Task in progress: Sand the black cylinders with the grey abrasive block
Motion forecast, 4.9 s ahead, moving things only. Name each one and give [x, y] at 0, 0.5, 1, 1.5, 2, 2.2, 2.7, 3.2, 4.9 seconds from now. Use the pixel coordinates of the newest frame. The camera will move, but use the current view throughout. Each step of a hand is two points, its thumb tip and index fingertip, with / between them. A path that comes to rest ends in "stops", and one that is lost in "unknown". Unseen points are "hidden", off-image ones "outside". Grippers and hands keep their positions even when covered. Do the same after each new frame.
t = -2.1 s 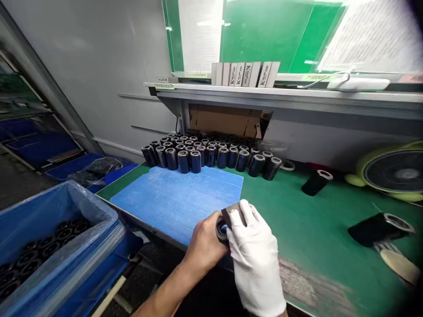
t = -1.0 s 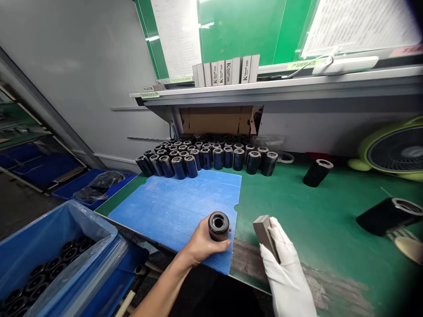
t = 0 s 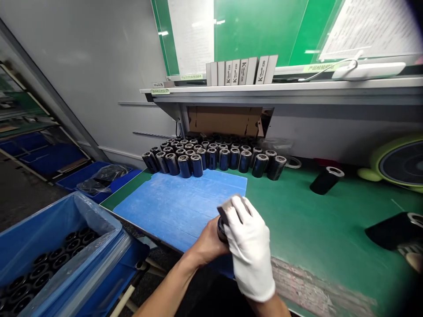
black cylinder: [222, 230] [223, 230] [226, 231] [222, 227] [232, 232] [231, 236] [222, 237] [223, 232] hidden
grey abrasive block: [225, 214] [228, 221] [233, 225] [277, 237] [258, 239] [244, 241] [226, 224] [223, 210] hidden
left hand: [239, 249]/[236, 228] [239, 249]/[238, 229] [239, 247]/[238, 227] [236, 240]/[226, 221] [244, 246]/[234, 222] [242, 248]/[237, 226] [235, 239]/[236, 224] [238, 240]/[235, 228] unknown
right hand: [230, 225]/[222, 211] [233, 230]/[224, 218] [233, 231]/[226, 221] [279, 245]/[281, 226] [256, 246]/[262, 223] [240, 245]/[238, 229] [232, 239]/[228, 223] [235, 221]/[228, 213] unknown

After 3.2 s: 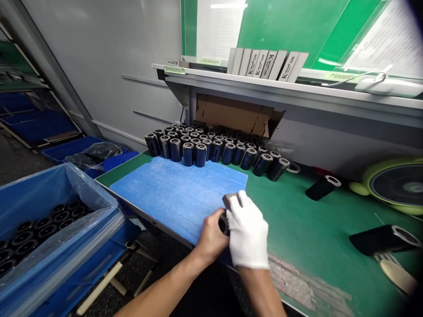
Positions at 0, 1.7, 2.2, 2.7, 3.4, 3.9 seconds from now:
black cylinder: [224, 224] hidden hidden [230, 232] [234, 226] [232, 224]
grey abrasive block: [229, 203] hidden hidden hidden [244, 223] [240, 210]

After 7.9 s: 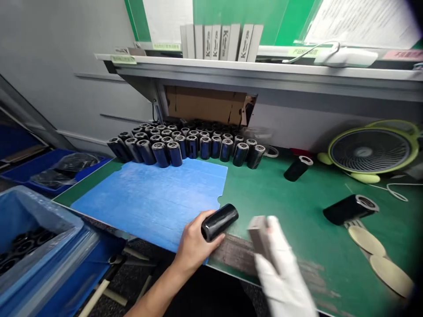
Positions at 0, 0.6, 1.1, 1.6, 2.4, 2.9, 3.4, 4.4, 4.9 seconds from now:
black cylinder: [219, 223] [219, 221] [217, 219] [209, 223] [208, 221] [208, 222] [220, 220] [211, 222] [222, 223]
grey abrasive block: [259, 238] [254, 189] [296, 235] [216, 210] [211, 198] [213, 212] [267, 186] [218, 209] [218, 237]
right hand: [259, 253]/[261, 225] [253, 197]/[255, 184] [301, 234]/[307, 222] [217, 229]/[213, 209] [218, 226]/[214, 207] [220, 224]/[216, 207] [262, 191]/[269, 177] [224, 227]/[222, 206] [222, 228]/[218, 209]

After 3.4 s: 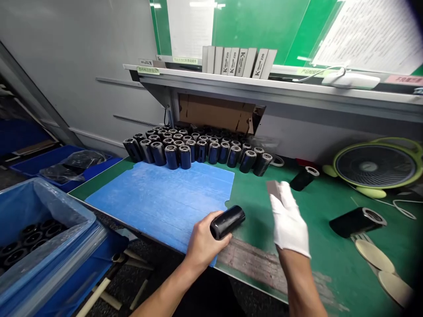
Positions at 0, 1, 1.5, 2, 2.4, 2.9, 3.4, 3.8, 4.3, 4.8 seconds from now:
black cylinder: [227, 223] [218, 224] [229, 226] [228, 222] [222, 226] [221, 223] [222, 227] [228, 226] [227, 223] [223, 223]
grey abrasive block: [274, 192] [226, 212] [226, 239] [264, 204] [232, 214] [231, 207] [230, 219] [232, 235] [270, 204] [233, 202]
right hand: [269, 196]/[276, 183] [232, 230]/[230, 209] [230, 230]/[226, 211] [262, 214]/[272, 199] [237, 222]/[236, 204] [238, 223]/[236, 205] [237, 223]/[235, 204] [233, 228]/[232, 209] [271, 206]/[276, 197] [238, 219]/[235, 203]

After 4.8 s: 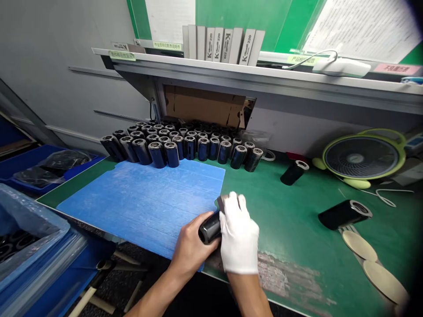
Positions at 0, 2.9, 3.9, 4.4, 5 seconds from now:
grey abrasive block: [222, 203] [256, 232] [220, 224] [225, 232] [222, 216]
right hand: [228, 223]/[224, 205] [260, 239]/[266, 223] [224, 229]/[223, 208] [229, 236]/[228, 214] [228, 227]/[226, 208]

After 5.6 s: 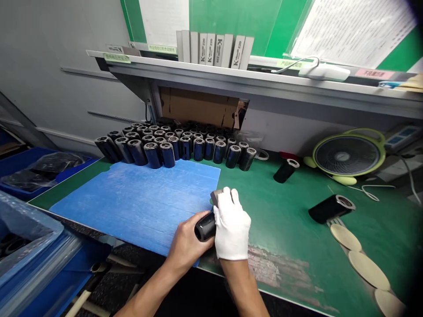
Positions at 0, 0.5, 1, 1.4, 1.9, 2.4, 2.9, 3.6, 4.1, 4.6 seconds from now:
black cylinder: [208, 225] [214, 225] [203, 231] [203, 231] [202, 234] [200, 228] [198, 238] [194, 238] [196, 228] [196, 234]
grey abrasive block: [216, 198] [251, 187] [250, 224] [217, 207] [210, 228] [229, 194] [229, 225] [207, 225] [224, 209] [207, 233]
left hand: [211, 237]/[212, 215] [211, 238]/[212, 217] [199, 244]/[203, 219] [203, 244]/[204, 223] [201, 243]/[206, 226] [199, 236]/[196, 218] [193, 252]/[194, 227] [193, 248]/[195, 225] [195, 239]/[192, 220] [194, 242]/[194, 222]
right hand: [224, 220]/[222, 203] [250, 191]/[253, 179] [252, 231]/[260, 214] [219, 227]/[216, 209] [213, 231]/[210, 216] [228, 204]/[233, 189] [228, 239]/[234, 217] [210, 234]/[207, 220] [226, 219]/[230, 202] [206, 234]/[204, 221]

